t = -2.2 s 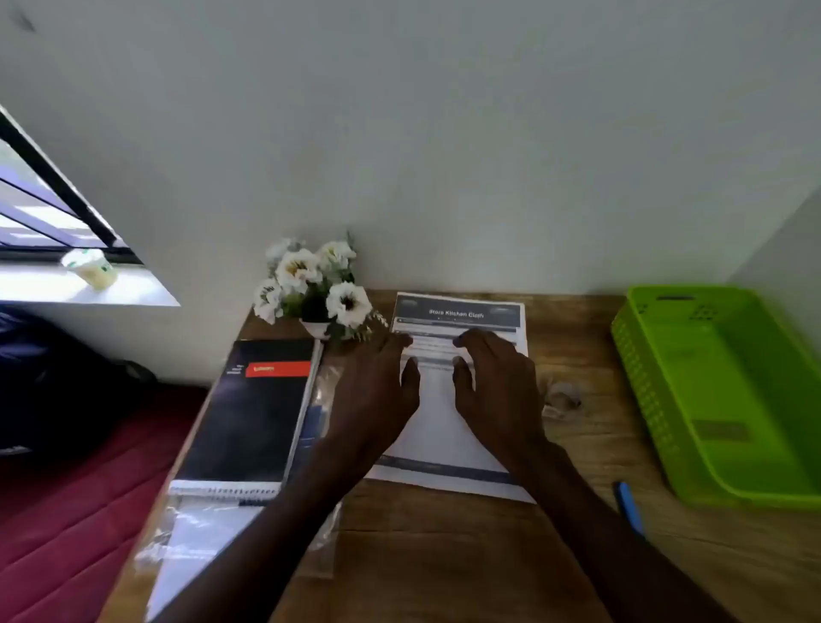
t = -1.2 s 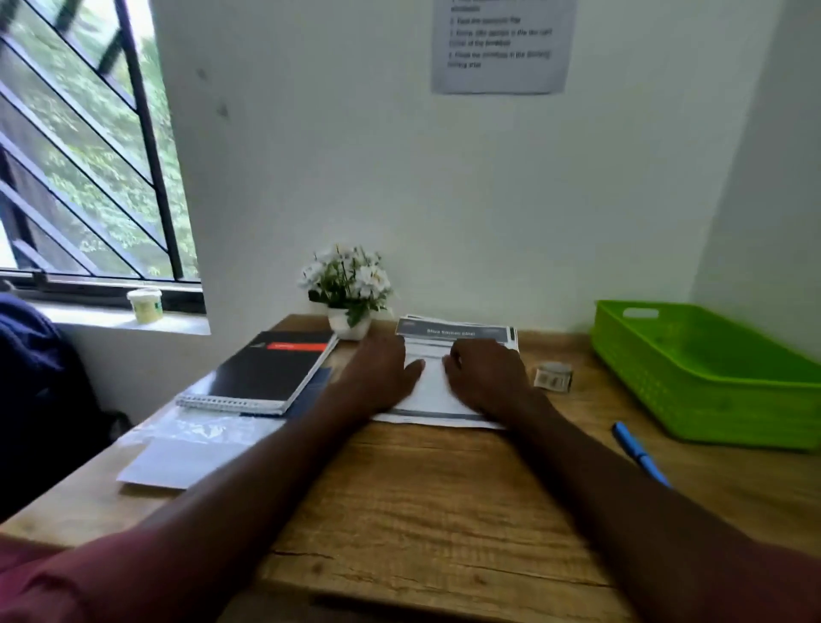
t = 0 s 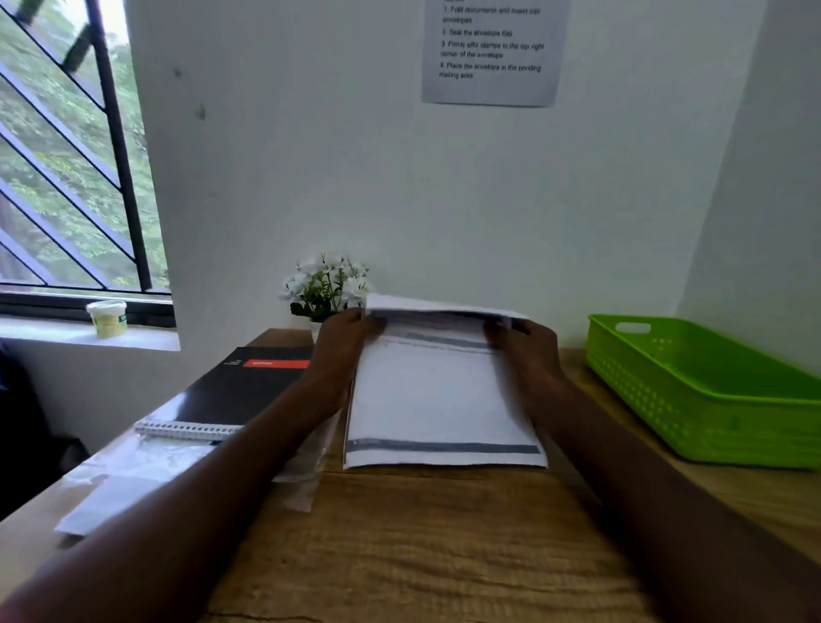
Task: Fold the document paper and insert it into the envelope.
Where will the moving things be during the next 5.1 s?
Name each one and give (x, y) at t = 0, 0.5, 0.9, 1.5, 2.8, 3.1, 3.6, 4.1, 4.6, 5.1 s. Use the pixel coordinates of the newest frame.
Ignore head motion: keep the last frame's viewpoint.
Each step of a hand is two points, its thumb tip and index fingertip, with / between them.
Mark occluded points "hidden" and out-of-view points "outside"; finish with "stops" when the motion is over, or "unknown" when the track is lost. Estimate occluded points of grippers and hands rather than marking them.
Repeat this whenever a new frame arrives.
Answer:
printed document paper: (441, 379) (425, 377) (418, 382) (428, 387) (423, 375) (428, 383) (412, 365) (420, 371) (422, 390) (409, 362)
left hand: (383, 330)/(388, 328) (365, 307)/(366, 301) (357, 305)/(371, 305) (375, 323)/(375, 316) (383, 309)/(381, 306) (398, 313)/(398, 307) (360, 298)/(359, 292) (344, 284)/(365, 288) (405, 314)/(407, 305) (339, 280)/(355, 283)
right hand: (488, 323)/(493, 322) (473, 319)/(472, 316) (490, 301)/(476, 307) (478, 313)/(488, 299) (475, 287)/(485, 276) (437, 313)/(434, 314) (497, 279)/(495, 286) (474, 301)/(477, 303) (430, 320)/(428, 321) (508, 298)/(497, 297)

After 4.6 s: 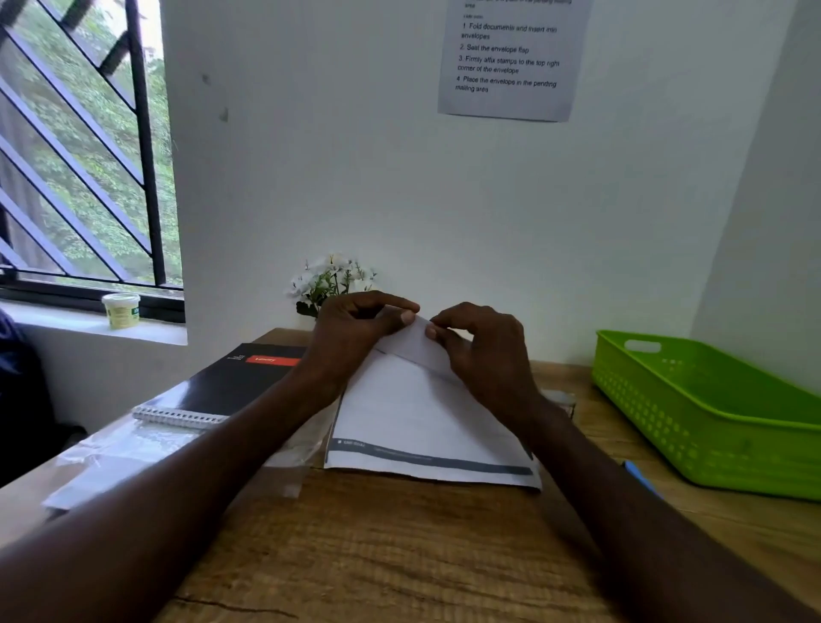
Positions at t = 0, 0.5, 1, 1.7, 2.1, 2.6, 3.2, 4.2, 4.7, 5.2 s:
printed document paper: (421, 396) (409, 367) (422, 369) (420, 371) (414, 365) (414, 367) (412, 355) (395, 346) (406, 354) (425, 337)
left hand: (408, 317)/(410, 309) (344, 281)/(360, 284) (368, 300)/(368, 301) (359, 313)/(370, 311) (361, 313)/(364, 303) (408, 316)/(409, 309) (369, 300)/(369, 293) (341, 283)/(341, 280) (337, 292)/(346, 290) (370, 325)/(371, 319)
right hand: (432, 325)/(430, 326) (513, 308)/(501, 306) (471, 323)/(473, 317) (493, 351)/(473, 331) (516, 344)/(500, 304) (432, 322)/(425, 317) (495, 321)/(487, 318) (498, 304)/(489, 308) (460, 328)/(464, 320) (476, 327)/(481, 318)

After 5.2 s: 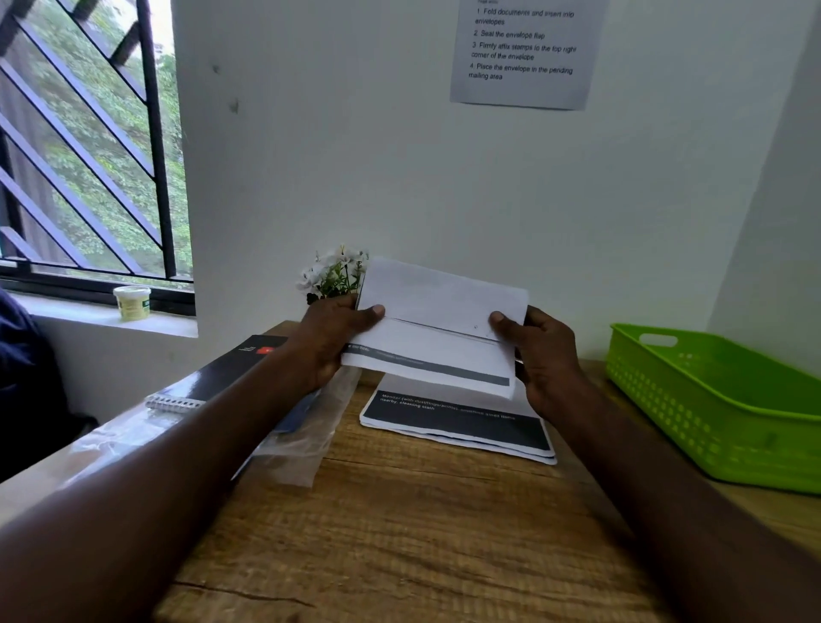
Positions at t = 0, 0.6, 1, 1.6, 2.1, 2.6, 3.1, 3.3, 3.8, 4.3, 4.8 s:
printed document paper: (439, 328) (430, 329) (426, 333) (428, 326) (412, 323) (418, 325) (416, 320) (423, 316) (443, 332) (486, 452) (464, 516)
left hand: (383, 316)/(384, 309) (342, 298)/(371, 301) (385, 301)/(392, 287) (394, 292)/(399, 285) (361, 281)/(362, 272) (360, 261)/(376, 269) (371, 281)/(374, 281) (369, 284)/(366, 293) (389, 294)/(374, 294) (402, 399)/(390, 398) (458, 488)/(462, 453)
right hand: (490, 318)/(495, 309) (498, 336)/(486, 321) (490, 304)/(480, 295) (468, 310)/(460, 310) (520, 291)/(515, 288) (455, 319)/(447, 319) (464, 308)/(464, 315) (489, 300)/(496, 304) (514, 312)/(511, 311) (566, 417)/(558, 389) (460, 493)/(450, 454)

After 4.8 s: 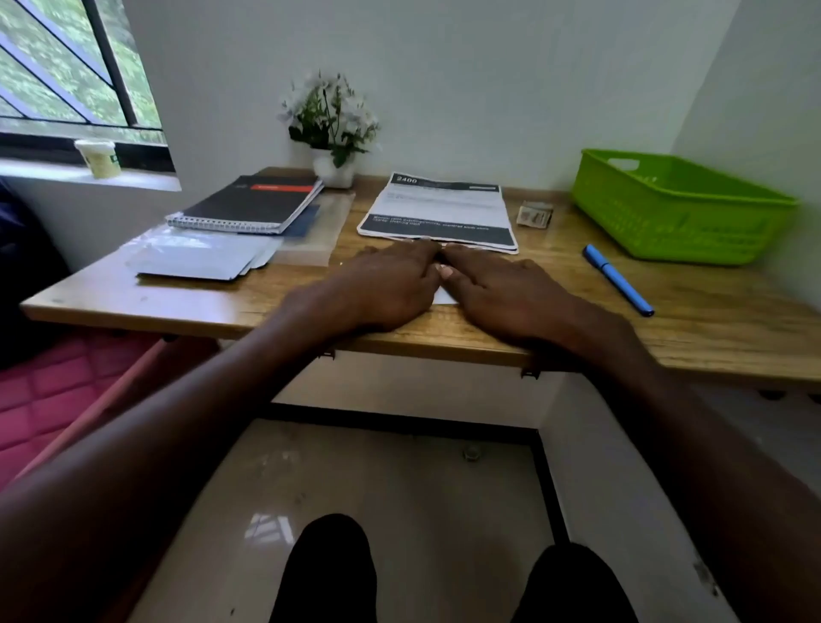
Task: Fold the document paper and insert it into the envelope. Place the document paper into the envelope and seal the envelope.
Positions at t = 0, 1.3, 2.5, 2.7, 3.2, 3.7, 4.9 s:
printed document paper: (444, 288) (445, 288) (437, 285) (442, 285) (447, 285) (459, 220) hidden
left hand: (439, 265)/(442, 250) (429, 279)/(416, 248) (458, 298)/(389, 279) (466, 299)/(399, 281) (468, 303)/(416, 267) (452, 189)/(431, 215) (266, 215)/(261, 213)
right hand: (441, 265)/(432, 248) (460, 291)/(461, 263) (479, 281)/(521, 260) (483, 280)/(522, 262) (498, 287)/(531, 249) (528, 141)/(560, 119) (333, 203)/(338, 207)

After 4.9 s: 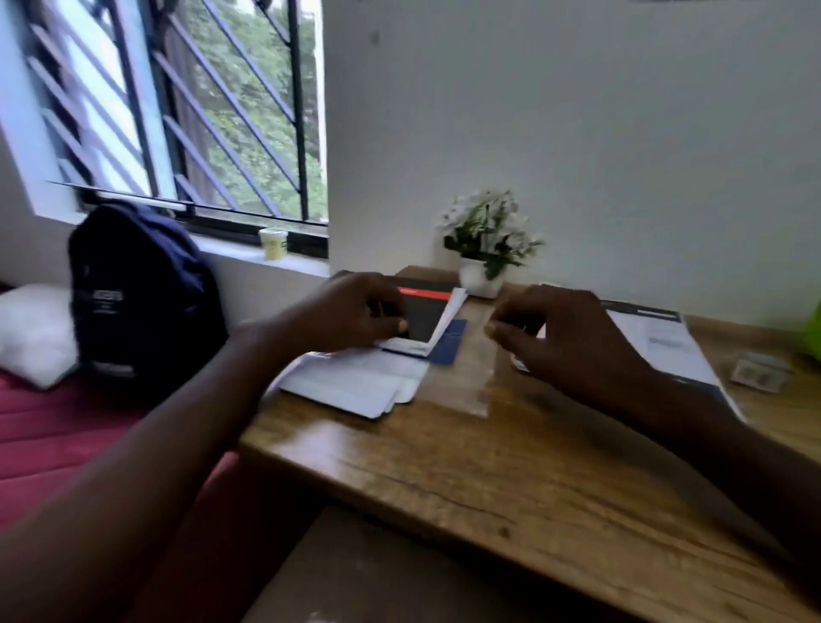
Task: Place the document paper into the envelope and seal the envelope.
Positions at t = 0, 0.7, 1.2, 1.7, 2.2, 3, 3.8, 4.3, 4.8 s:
printed document paper: hidden (609, 354) (609, 354) (609, 354) (609, 354) (616, 331) (621, 346) (628, 337) (627, 337)
long white envelope: (349, 380) (325, 361) (363, 307) (530, 290) (564, 356) (518, 427) (525, 427) (526, 425) (531, 419)
left hand: (410, 329)/(403, 324) (391, 296)/(369, 321) unknown
right hand: (490, 330)/(495, 335) (338, 377)/(342, 375) (430, 266)/(434, 258) (781, 54)/(791, 20) (640, 311)/(632, 307) (606, 355)/(619, 343) (636, 357)/(629, 342) (616, 356)/(626, 346) (614, 352)/(632, 334)

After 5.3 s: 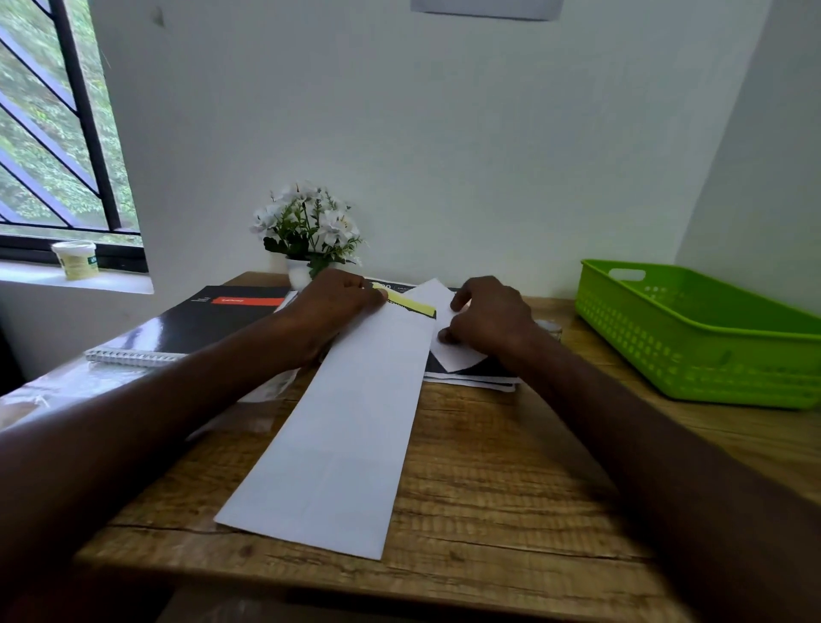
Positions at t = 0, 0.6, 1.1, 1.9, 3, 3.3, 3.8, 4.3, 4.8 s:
printed document paper: (445, 324) (455, 239) (463, 235) (450, 224) (438, 263) (446, 253) (437, 266) (434, 270) (430, 275)
left hand: (385, 292)/(378, 302) (413, 289)/(406, 313) (416, 327)/(415, 323) (421, 323)/(421, 322) (412, 310)/(412, 309) (412, 311)/(409, 310) (410, 311)/(405, 313) stops
right hand: (437, 333)/(455, 310) (457, 272)/(466, 239) (462, 265)/(475, 242) (452, 269)/(457, 250) (439, 280)/(446, 283) (444, 272)/(454, 276) (438, 280)/(445, 283) (442, 274)/(447, 278) (445, 272)/(452, 278)

